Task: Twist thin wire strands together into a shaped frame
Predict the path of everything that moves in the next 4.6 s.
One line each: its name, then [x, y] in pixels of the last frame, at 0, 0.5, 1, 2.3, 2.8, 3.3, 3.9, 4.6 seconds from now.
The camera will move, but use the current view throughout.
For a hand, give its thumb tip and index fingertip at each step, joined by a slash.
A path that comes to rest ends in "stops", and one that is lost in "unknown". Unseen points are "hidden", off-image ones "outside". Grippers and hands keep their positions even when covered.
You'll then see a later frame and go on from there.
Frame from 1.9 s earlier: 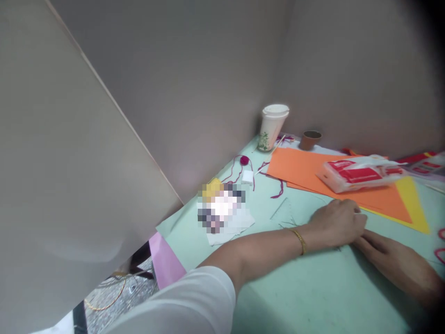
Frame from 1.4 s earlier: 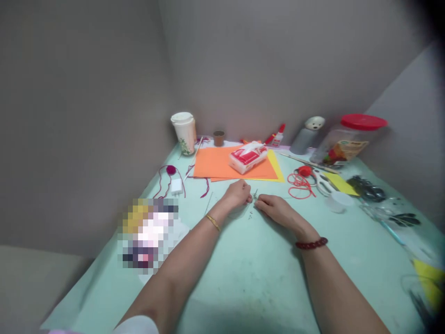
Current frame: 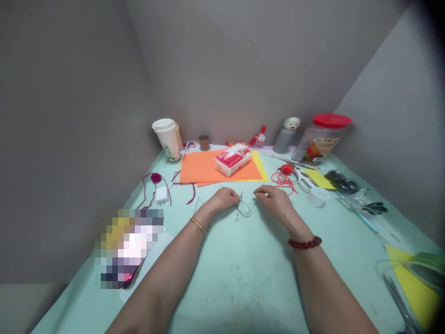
left hand: [239, 202]/[237, 203] [237, 201]/[236, 204] [238, 201]/[236, 203] [235, 198]/[235, 199] [244, 210]/[240, 214] [257, 238]/[253, 242] [237, 196]/[237, 202] [238, 203]/[239, 205]
right hand: [258, 194]/[254, 196] [250, 202]/[249, 204] [254, 205]/[253, 208] [257, 207]/[256, 209] [259, 201]/[256, 201] [246, 204]/[247, 207] [246, 201]/[246, 204] [249, 200]/[249, 206]

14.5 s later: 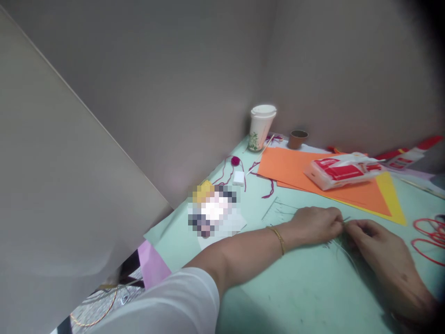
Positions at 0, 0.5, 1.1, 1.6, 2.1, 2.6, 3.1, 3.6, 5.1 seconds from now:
left hand: [339, 224]/[340, 225] [344, 224]/[343, 223] [341, 222]/[340, 222] [342, 223]/[340, 222] [341, 223]/[340, 222] [342, 223]/[340, 222] [336, 222]/[337, 224] [334, 224]/[336, 226] [332, 219]/[333, 220]

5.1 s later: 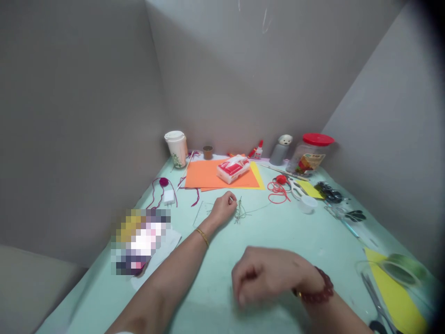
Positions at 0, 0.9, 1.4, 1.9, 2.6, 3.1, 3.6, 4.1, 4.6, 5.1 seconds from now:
left hand: [234, 202]/[236, 203] [237, 214]/[233, 217] [210, 256]/[212, 268] [217, 225]/[216, 230] [236, 205]/[235, 209] stops
right hand: [245, 300]/[246, 305] [244, 211]/[243, 212] [279, 262]/[277, 265] [288, 246]/[288, 252] [242, 205]/[244, 206] [244, 204]/[245, 204] [245, 202]/[244, 204] [242, 206]/[245, 208] [246, 208]/[248, 207] [250, 210]/[253, 213]

